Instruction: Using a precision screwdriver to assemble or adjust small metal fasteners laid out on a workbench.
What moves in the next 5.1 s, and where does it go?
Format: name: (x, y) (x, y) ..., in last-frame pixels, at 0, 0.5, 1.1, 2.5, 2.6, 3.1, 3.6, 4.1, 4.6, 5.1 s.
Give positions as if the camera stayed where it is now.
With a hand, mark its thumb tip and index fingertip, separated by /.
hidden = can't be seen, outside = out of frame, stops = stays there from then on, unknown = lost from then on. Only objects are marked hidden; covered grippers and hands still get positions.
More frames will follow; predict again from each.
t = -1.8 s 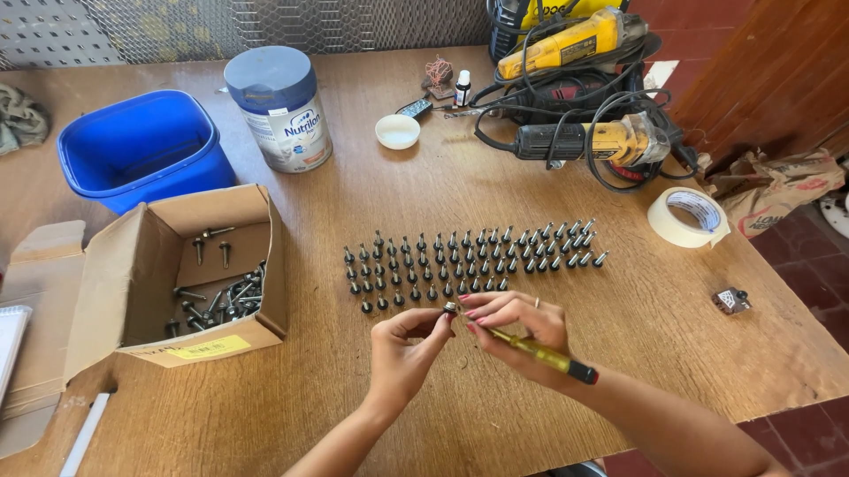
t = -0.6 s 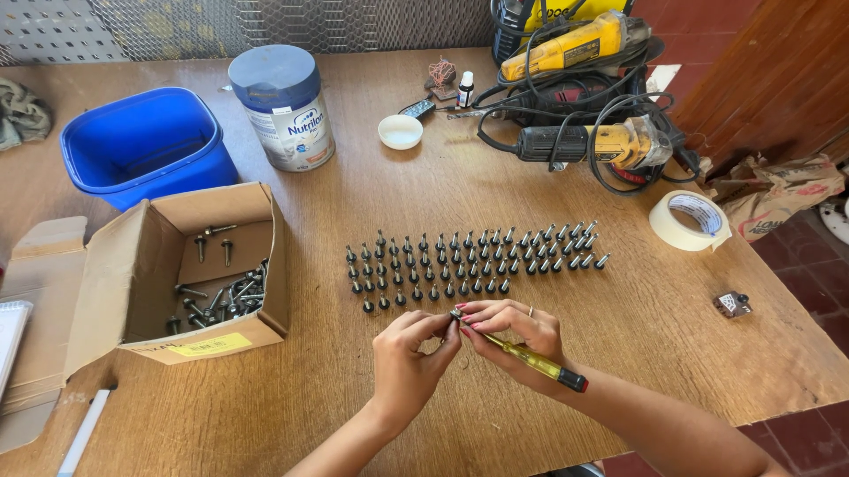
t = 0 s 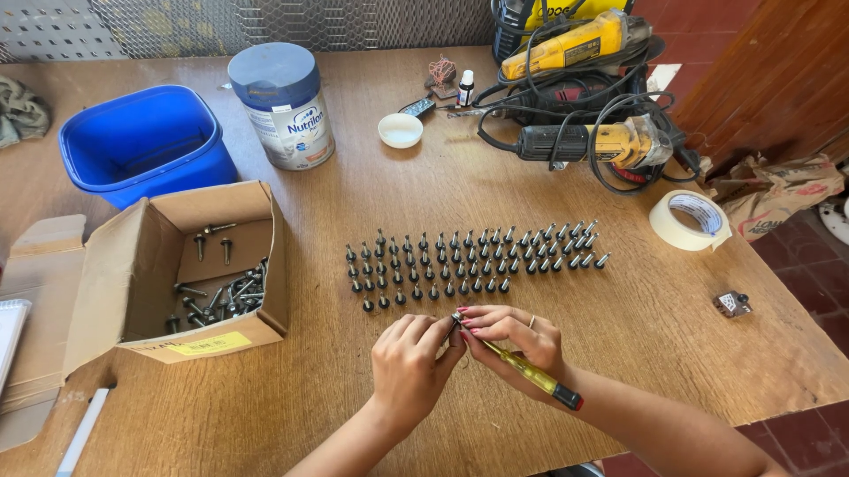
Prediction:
yellow screwdriver with black and red cap: (528, 370) (526, 377) (544, 303) (536, 300) (537, 299) (542, 300) (533, 310) (534, 304) (535, 315) (539, 315)
left hand: (462, 330)/(452, 323) (464, 335)/(454, 321) (455, 317)/(458, 315) (465, 325)/(471, 321) (463, 324)/(470, 320) (456, 320)/(472, 322) (467, 331)/(471, 327) (456, 319)/(473, 325) (455, 318)/(471, 322) (464, 325)/(472, 317)
right hand: (464, 339)/(475, 337) (463, 339)/(472, 337) (489, 299)/(486, 292) (480, 317)/(471, 306) (482, 316)/(473, 305) (484, 316)/(476, 306) (479, 321)/(469, 314) stops

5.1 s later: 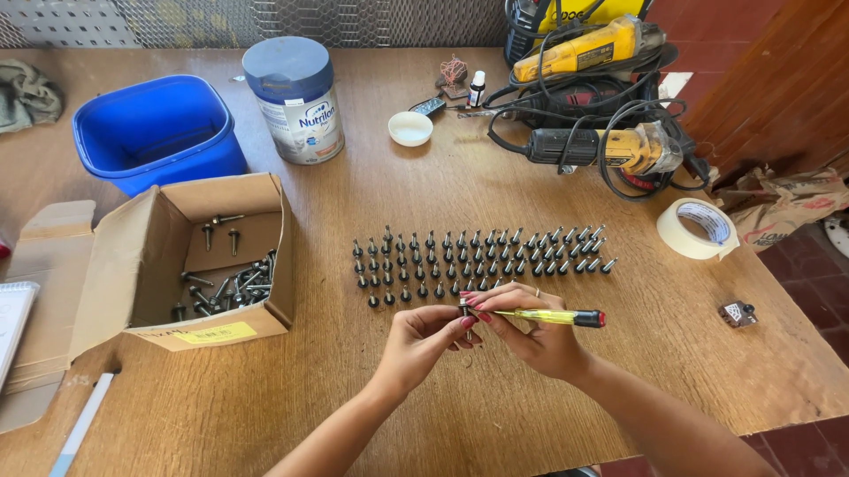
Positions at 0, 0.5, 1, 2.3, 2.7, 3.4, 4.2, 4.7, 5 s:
yellow screwdriver with black and red cap: (545, 315) (556, 335) (553, 329) (549, 331) (551, 333) (550, 338) (553, 342) (551, 328) (551, 328)
left hand: (470, 323)/(477, 316) (473, 331)/(480, 317) (468, 327)/(486, 321) (467, 325)/(485, 333) (470, 326)/(487, 333) (469, 325)/(487, 329) (475, 328)/(494, 341) (468, 324)/(485, 333) (471, 326)/(485, 339)

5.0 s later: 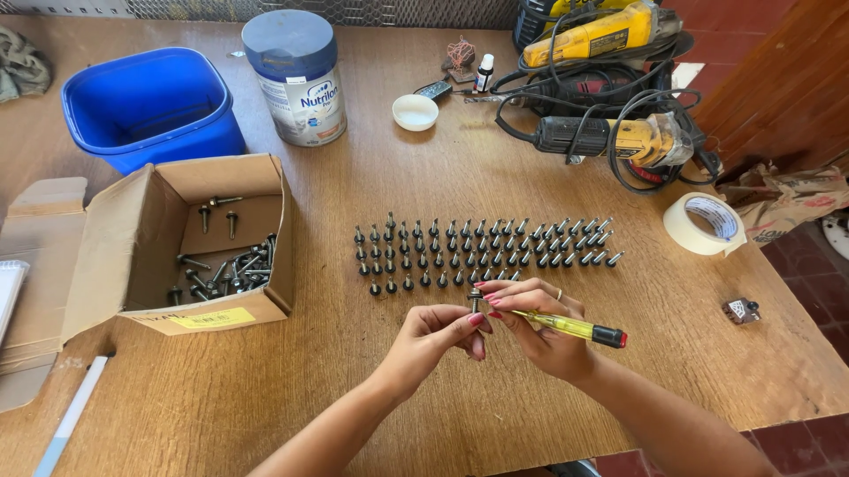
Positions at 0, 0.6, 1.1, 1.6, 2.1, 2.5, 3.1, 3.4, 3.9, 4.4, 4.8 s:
yellow screwdriver with black and red cap: (562, 323) (573, 321) (560, 328) (564, 326) (558, 333) (577, 336) (551, 323) (548, 327) (517, 307) (507, 310) (519, 306)
hex-head screw with washer: (475, 302) (471, 294) (473, 303) (475, 306) (474, 305) (474, 306) (465, 294) (450, 282) (471, 296) (472, 309) (466, 301)
left hand: (478, 318)/(491, 332) (476, 314)/(485, 318) (469, 310)/(493, 311) (477, 319)/(492, 319) (479, 322)/(486, 316) (484, 329)/(478, 323) (478, 310)/(475, 309) (458, 291)/(469, 283) (478, 312)/(483, 292) (489, 320)/(489, 303) (485, 315)/(482, 295)
right hand: (500, 313)/(496, 306) (495, 311)/(497, 310) (503, 317)/(494, 309) (503, 319)/(496, 311) (498, 320)/(490, 315) (508, 319)/(505, 312) (486, 308)/(488, 307) (499, 303)/(500, 324) (478, 310)/(461, 311) (460, 324)/(460, 313) (500, 291)/(486, 297)

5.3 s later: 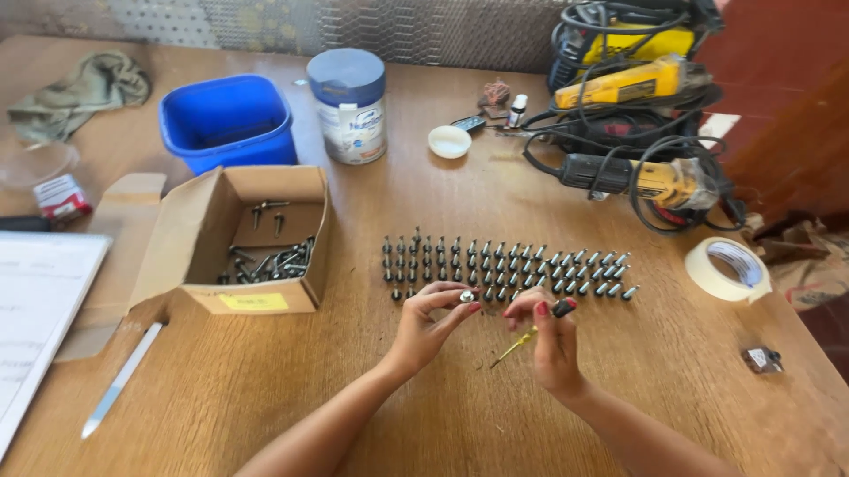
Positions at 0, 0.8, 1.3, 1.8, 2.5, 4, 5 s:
yellow screwdriver with black and red cap: (528, 337) (514, 341) (554, 300) (570, 301) (553, 319) (524, 338) (531, 311)
hex-head screw with washer: (529, 293) (529, 293) hidden hidden (516, 274) (471, 298) (472, 301)
hex-head screw with washer: (516, 291) (516, 291) (516, 291) (516, 291) (516, 291) (501, 315) (478, 330)
left hand: (477, 309)/(480, 295) (310, 246)/(315, 241) (402, 258)/(405, 244) (493, 330)/(494, 322) (489, 327)/(494, 318) (477, 309)/(477, 302) (479, 312)/(479, 304)
right hand: (540, 306)/(509, 320) (512, 322)/(497, 331) (516, 288)/(527, 281) (536, 280)/(535, 265) (523, 288)/(525, 279) (522, 319)/(508, 320) (506, 299)/(507, 287)

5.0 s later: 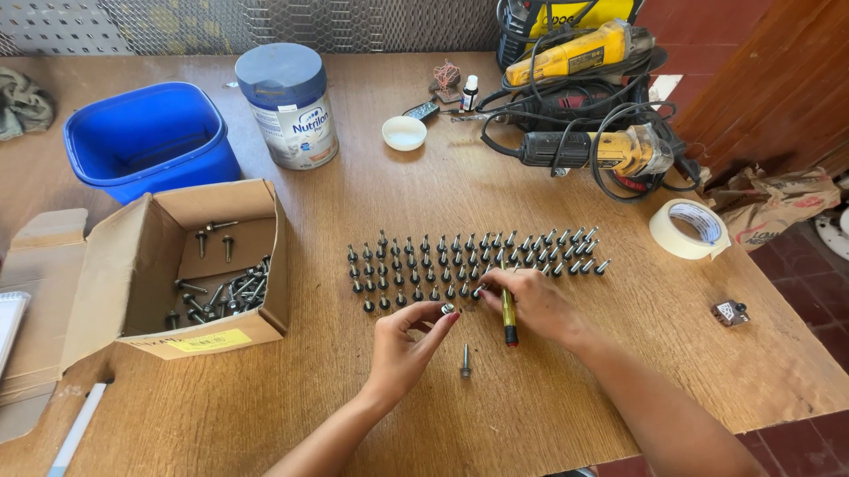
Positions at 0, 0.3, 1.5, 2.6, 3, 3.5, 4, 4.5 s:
yellow screwdriver with black and red cap: (508, 307) (507, 308) (496, 346) (525, 291) (536, 329) (524, 344) (512, 348) (525, 347)
hex-head screw with washer: (447, 309) (446, 308) (433, 297) (439, 301) (445, 314) (451, 320) stops
hex-head screw with washer: (466, 360) (466, 360) (457, 325) (499, 284) stops
left hand: (455, 320)/(454, 311) (455, 319)/(452, 311) (443, 309)/(439, 297) (447, 313)/(449, 303) (441, 307)/(459, 305) (447, 313)/(465, 315) (456, 327)/(472, 321) (454, 322)/(468, 321)
right hand: (482, 298)/(480, 286) (485, 295)/(482, 283) (471, 330)/(463, 316) (504, 273)/(503, 258) (499, 309)/(482, 282) (484, 328)/(467, 302) (473, 328)/(462, 308) (474, 319)/(461, 304)

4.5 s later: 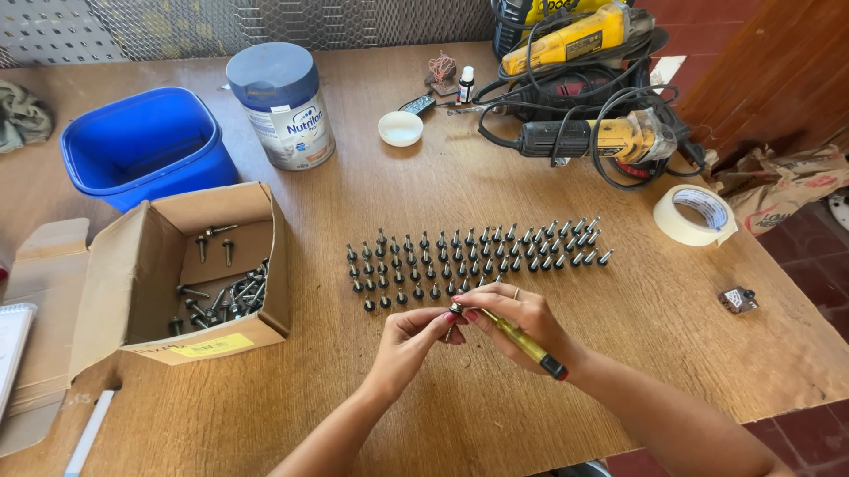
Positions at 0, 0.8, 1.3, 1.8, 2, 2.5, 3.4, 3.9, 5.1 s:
yellow screwdriver with black and red cap: (523, 342) (537, 316) (537, 338) (533, 343) (532, 342) (533, 342) (530, 345) (528, 348) (524, 353)
right hand: (472, 316)/(458, 301) (480, 314)/(477, 300) (472, 328)/(477, 326) (469, 327)/(479, 328) (467, 328)/(478, 327) (468, 328)/(479, 327) (466, 329)/(477, 331) (461, 330)/(470, 330) (462, 334)/(467, 332)

